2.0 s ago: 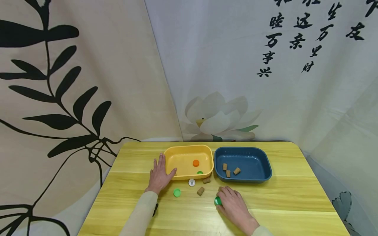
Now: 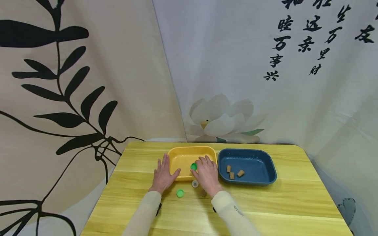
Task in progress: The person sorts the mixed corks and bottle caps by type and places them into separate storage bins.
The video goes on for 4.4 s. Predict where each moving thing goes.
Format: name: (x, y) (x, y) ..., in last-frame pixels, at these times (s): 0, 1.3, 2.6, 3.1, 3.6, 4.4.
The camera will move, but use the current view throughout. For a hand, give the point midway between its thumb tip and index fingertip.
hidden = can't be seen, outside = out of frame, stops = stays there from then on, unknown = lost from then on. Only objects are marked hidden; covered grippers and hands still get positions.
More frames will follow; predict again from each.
right hand: (190, 167) (202, 167) unknown

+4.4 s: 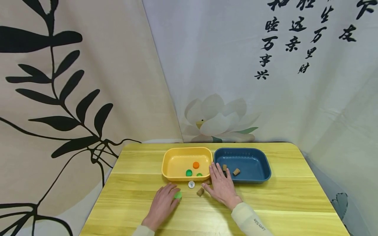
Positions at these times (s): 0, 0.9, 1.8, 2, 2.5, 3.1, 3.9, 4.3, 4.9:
light green bottle cap: (178, 195) (173, 178) (180, 163) (181, 162) (182, 164) stops
left hand: (176, 194) (171, 178) (178, 162) (179, 162) (181, 163) (181, 161) (181, 175) (187, 185) (192, 193)

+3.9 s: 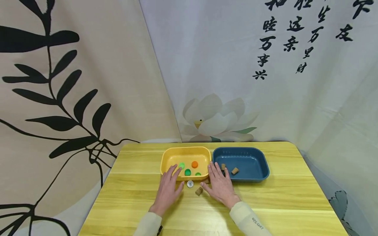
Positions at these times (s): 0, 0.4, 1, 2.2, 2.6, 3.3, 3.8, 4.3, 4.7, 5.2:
white bottle cap: (190, 184) (190, 184) (191, 183) (187, 188) (185, 192) (186, 193) (184, 196) (183, 194) (181, 182) (175, 168)
left hand: (179, 175) (185, 185) (191, 192) (187, 196) (183, 193) (184, 194) (183, 196) (182, 193) (180, 182) (174, 167)

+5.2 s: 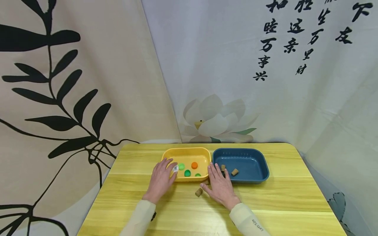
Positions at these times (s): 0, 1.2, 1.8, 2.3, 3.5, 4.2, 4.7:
left hand: (174, 168) (172, 167) (171, 162) (176, 169) (175, 184) (171, 188) (174, 189)

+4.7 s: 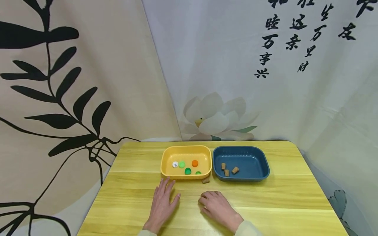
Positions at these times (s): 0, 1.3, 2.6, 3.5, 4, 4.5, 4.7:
brown cork: hidden (207, 199) (240, 179) (235, 158) (232, 160) (231, 164) (232, 165)
left hand: (174, 187) (183, 183) (217, 175) stops
right hand: (196, 205) (202, 200) (235, 179) (231, 157) (228, 159) stops

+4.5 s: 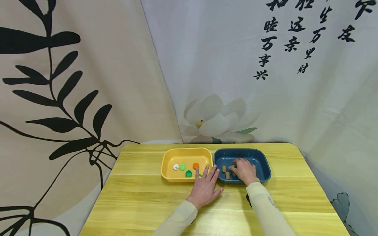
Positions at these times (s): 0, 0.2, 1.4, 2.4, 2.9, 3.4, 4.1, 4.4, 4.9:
right hand: (228, 165) (229, 163) (259, 164) unknown

